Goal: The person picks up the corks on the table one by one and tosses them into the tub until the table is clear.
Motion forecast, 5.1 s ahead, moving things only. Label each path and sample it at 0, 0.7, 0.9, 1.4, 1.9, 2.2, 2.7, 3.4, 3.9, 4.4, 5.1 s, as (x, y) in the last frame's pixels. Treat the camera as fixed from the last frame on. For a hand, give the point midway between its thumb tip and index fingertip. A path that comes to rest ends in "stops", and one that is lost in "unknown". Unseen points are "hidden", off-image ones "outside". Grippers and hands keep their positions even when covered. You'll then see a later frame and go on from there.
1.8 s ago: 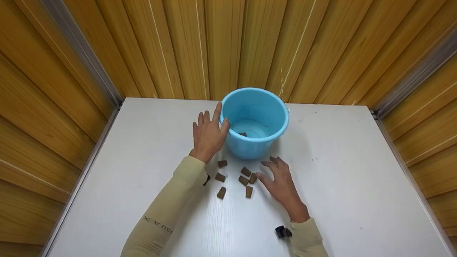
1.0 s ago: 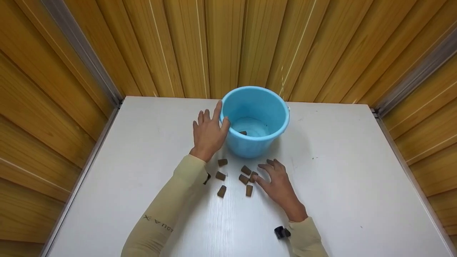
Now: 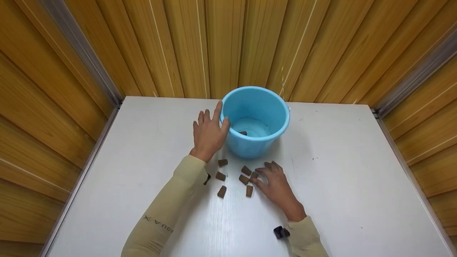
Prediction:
small brown cork: (253, 177) (254, 176) (254, 176) (254, 175) (254, 176) (255, 176) (255, 173) (259, 164) (263, 159) (267, 156) (271, 153)
right hand: (259, 179) (257, 179) (257, 179) (257, 181) (257, 182) (257, 182) (258, 178) (261, 167) (266, 162) (270, 159) (274, 156)

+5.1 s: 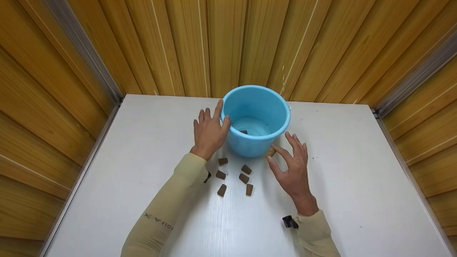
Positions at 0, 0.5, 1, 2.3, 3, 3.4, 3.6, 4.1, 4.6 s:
small brown cork: (271, 152) (272, 149) (274, 143) (272, 125) (271, 123) (271, 122) (271, 122) (244, 125) (244, 125)
right hand: (275, 155) (275, 152) (278, 144) (277, 127) stops

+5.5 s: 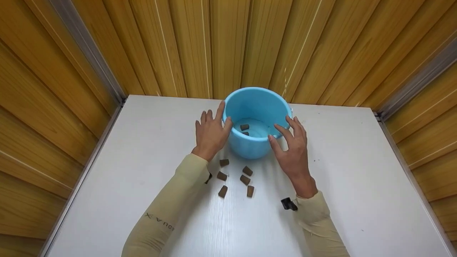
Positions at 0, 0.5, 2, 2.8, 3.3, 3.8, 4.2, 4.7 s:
right hand: (276, 133) (275, 138) (276, 152) (272, 161) (270, 167) (266, 172) (265, 174) (260, 179)

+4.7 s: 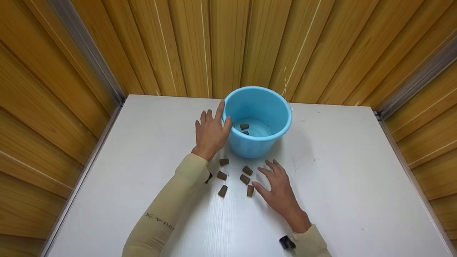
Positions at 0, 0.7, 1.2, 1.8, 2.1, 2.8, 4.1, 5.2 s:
small brown cork: (250, 191) (250, 191) (250, 191) (251, 189) (251, 188) (253, 181) (259, 168) (266, 153)
right hand: (259, 178) (258, 189) (256, 193) (256, 193) (256, 193) (257, 185) (263, 172) (270, 157)

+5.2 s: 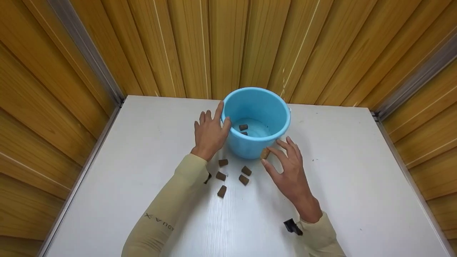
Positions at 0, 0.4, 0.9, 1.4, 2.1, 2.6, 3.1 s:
small brown cork: (265, 153) (268, 151) (270, 139) (270, 133) (269, 129) (269, 126) hidden
right hand: (269, 158) (272, 155) (274, 144) (275, 137) unknown

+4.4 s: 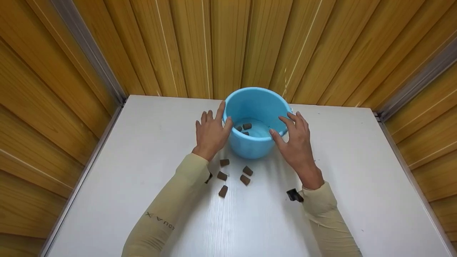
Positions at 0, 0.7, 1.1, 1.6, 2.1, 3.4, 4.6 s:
left hand: (231, 112) (231, 112) (231, 112) (231, 112) (231, 112) (230, 111) (219, 140)
right hand: (279, 127) (288, 121) (291, 118) stops

